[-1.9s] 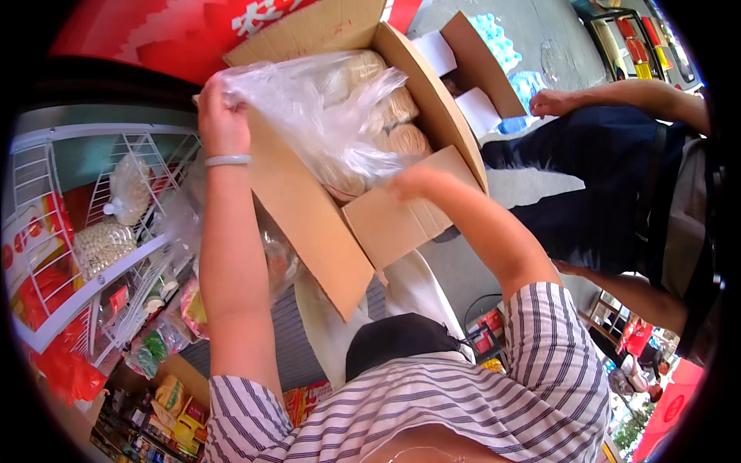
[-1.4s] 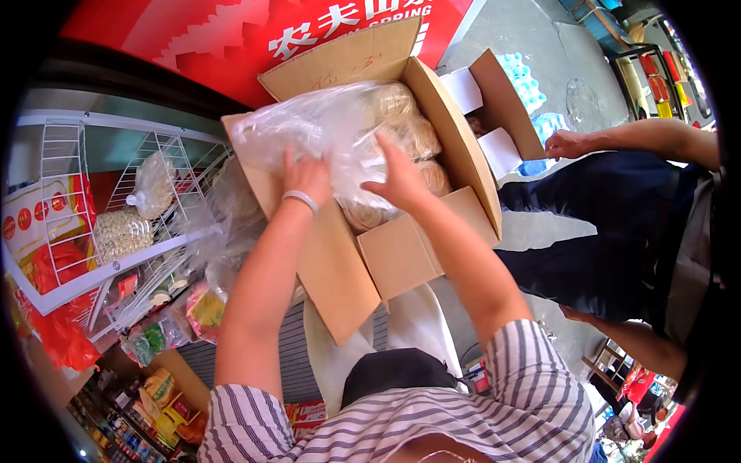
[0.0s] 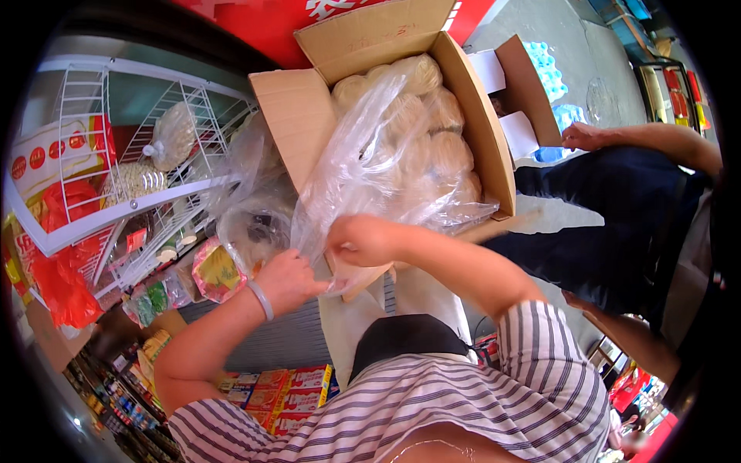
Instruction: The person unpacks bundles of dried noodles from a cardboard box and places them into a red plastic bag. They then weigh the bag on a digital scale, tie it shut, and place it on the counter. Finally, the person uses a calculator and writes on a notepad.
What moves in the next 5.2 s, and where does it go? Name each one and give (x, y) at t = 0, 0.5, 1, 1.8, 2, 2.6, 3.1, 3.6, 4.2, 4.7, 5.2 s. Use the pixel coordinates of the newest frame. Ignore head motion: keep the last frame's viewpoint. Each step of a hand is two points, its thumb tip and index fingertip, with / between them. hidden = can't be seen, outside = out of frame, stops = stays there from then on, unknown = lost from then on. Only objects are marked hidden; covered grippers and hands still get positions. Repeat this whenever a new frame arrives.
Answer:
clear plastic liner bag: (365, 191) (376, 202) (391, 182) (434, 195) (436, 182) (453, 193) (431, 164) (439, 177) (411, 207) stops
cardboard box of noodles: (394, 150) (394, 150) (402, 141) (401, 161) (400, 150) (416, 154) stops
left hand: (309, 286)/(342, 286) (266, 289)/(282, 277) (379, 264)/(382, 248) (402, 305)/(416, 295) (403, 286)/(410, 266) (416, 211)/(415, 200) (311, 106)/(311, 98) (355, 245)/(363, 207) (386, 343)/(383, 317) (305, 427)/(291, 422) outside
right hand: (345, 259)/(336, 253) (464, 279)/(459, 253) (366, 216)/(364, 211) (511, 229)/(520, 202) (509, 212)/(521, 202) (462, 202)/(459, 198) (520, 145)/(542, 123) (497, 123)/(517, 95) (468, 234)/(462, 217) (333, 278)/(335, 272) (268, 320)/(270, 315)

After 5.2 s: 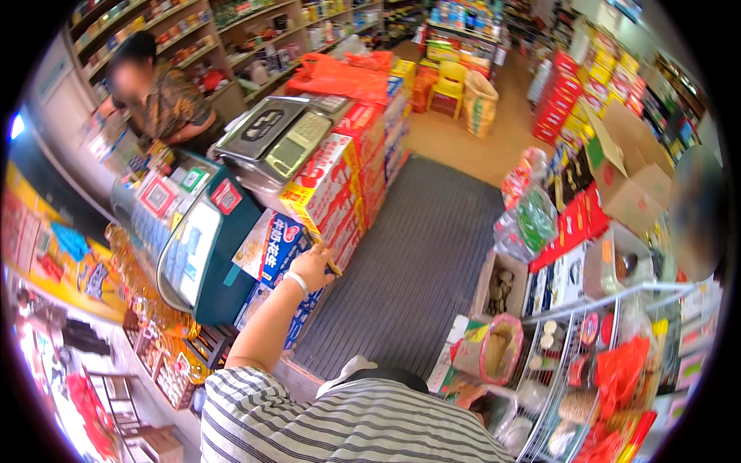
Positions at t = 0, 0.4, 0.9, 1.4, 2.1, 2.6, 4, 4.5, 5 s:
left hand: (331, 276)/(334, 251) (247, 214)/(244, 189) (203, 160)/(201, 144) (205, 149)/(199, 141) (233, 142)/(229, 136) (275, 258)/(264, 253) (392, 325)/(385, 341) (405, 310)/(400, 321) (384, 329)/(378, 336)
right hand: (460, 391)/(459, 390) (459, 340)/(460, 339) (402, 272)/(403, 267) (433, 245)/(436, 245) (412, 160)/(408, 162) (279, 119)/(274, 122) (206, 144)/(207, 148) (208, 148)/(209, 152) (211, 137)/(210, 141)

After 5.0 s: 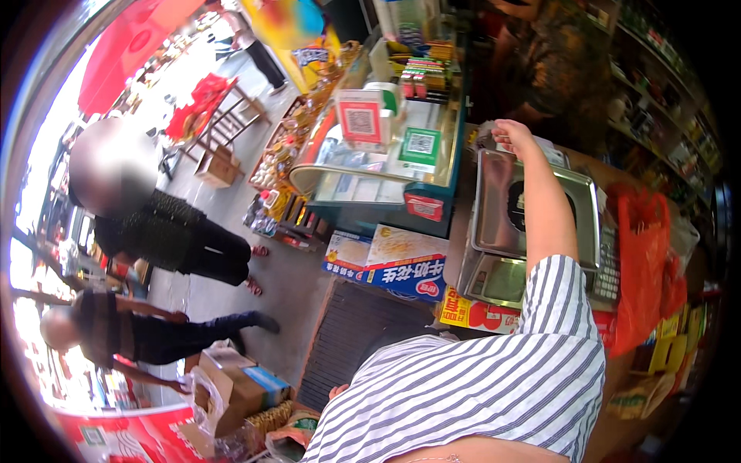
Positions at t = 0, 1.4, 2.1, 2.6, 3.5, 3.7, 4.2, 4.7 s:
left hand: (352, 390)/(347, 382) (357, 389)/(353, 381) (363, 382)/(360, 373) (369, 387)/(364, 380) (370, 385)/(365, 378) (372, 385)/(366, 378) stops
right hand: (499, 121)/(495, 122) (525, 131)/(520, 128) (537, 134)/(531, 132) (551, 129)/(551, 135) (549, 129)/(545, 129) (547, 128)/(543, 127) (545, 124)/(542, 126) (546, 121)/(545, 127)

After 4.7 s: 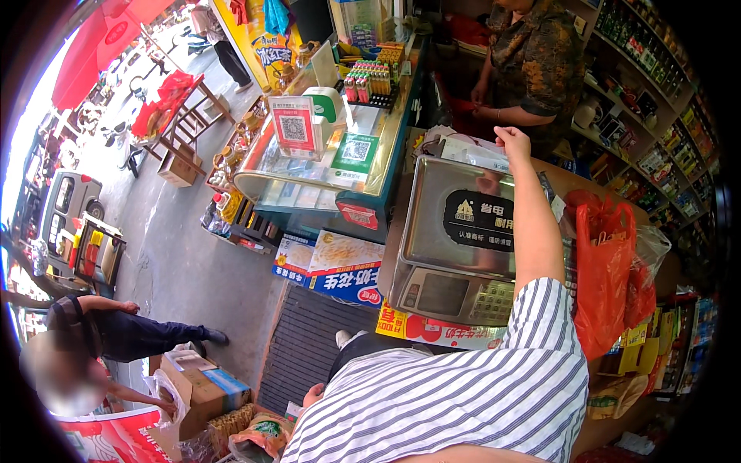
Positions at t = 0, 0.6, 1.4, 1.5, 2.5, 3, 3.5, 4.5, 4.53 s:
red plastic bag: hidden hidden (510, 118) (489, 124) (198, 357) (214, 443) (189, 426) (166, 399) (165, 400)
left hand: (328, 391)/(321, 384) (327, 391)/(321, 384) (337, 315)/(331, 296) (348, 293)/(345, 275) (204, 390)/(200, 384) (204, 434)/(199, 429) (180, 430)/(176, 426) (171, 425)/(170, 427) (167, 425)/(166, 426)
right hand: (498, 125)/(496, 132) (500, 128)/(498, 134) (514, 104)/(516, 102) (496, 106)/(497, 101) (201, 366)/(198, 352) (196, 431)/(204, 429) (178, 411)/(182, 411) (178, 386)/(179, 384) (176, 386)/(177, 385)

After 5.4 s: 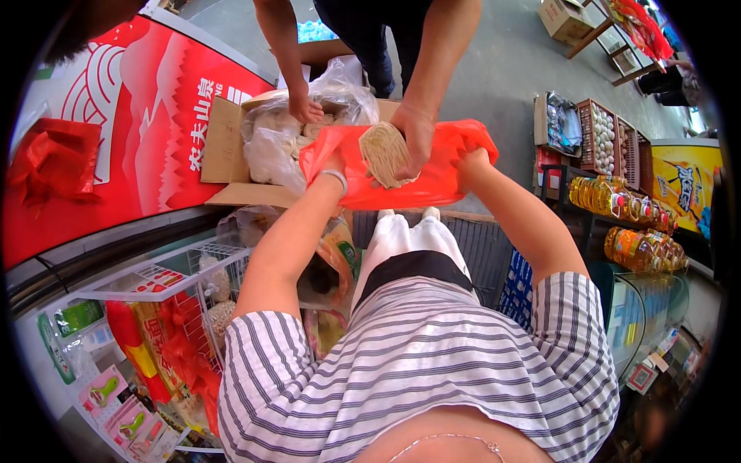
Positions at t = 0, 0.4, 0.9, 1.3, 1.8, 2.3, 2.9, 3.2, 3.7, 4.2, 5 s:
red plastic bag: (399, 166) (389, 158) (383, 164) (369, 164) (367, 180) (378, 180) (377, 180) (376, 182) (367, 177) (358, 182) (361, 175)
left hand: (340, 169)/(341, 150) (330, 170)/(330, 148) (336, 179)/(333, 155) (317, 186)/(311, 155) (312, 195)/(315, 177) (321, 192)/(325, 177) unknown
right hand: (459, 190)/(460, 168) (453, 184)/(461, 162) (447, 184)/(457, 166) (438, 178)/(450, 165) (437, 189)/(439, 178) (445, 188)/(440, 169) (443, 189)/(437, 171) (438, 189)/(430, 172) (450, 165)/(441, 138) (436, 164)/(431, 129) (426, 164)/(423, 128)

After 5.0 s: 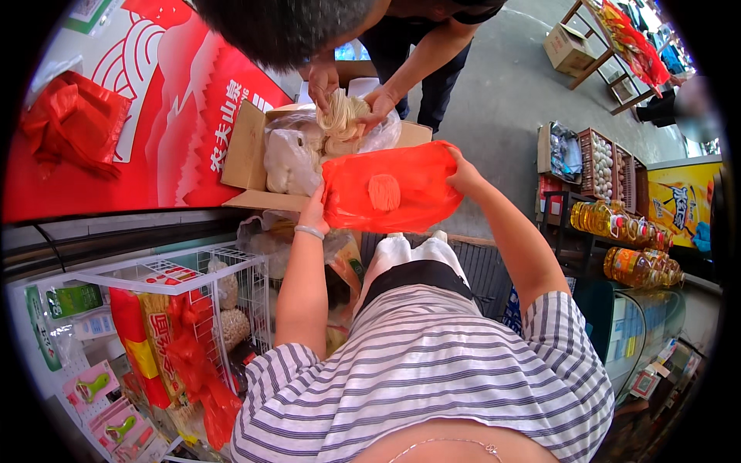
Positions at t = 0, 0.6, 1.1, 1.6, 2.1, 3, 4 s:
red plastic bag: (389, 188) (390, 185) (389, 182) (392, 179) (395, 180) (442, 187) (445, 185)
left hand: (322, 181)/(334, 178) (320, 172)/(334, 168) (336, 193)/(333, 162) (339, 198)/(337, 164) (350, 206)/(348, 169) (391, 212)/(386, 179) (390, 200)/(384, 164)
right hand: (450, 180)/(448, 147) (454, 174)/(448, 142) (451, 175)/(440, 138) (454, 174)/(439, 155) (461, 170)/(455, 142) (518, 183)/(507, 144) (509, 184)/(501, 150)

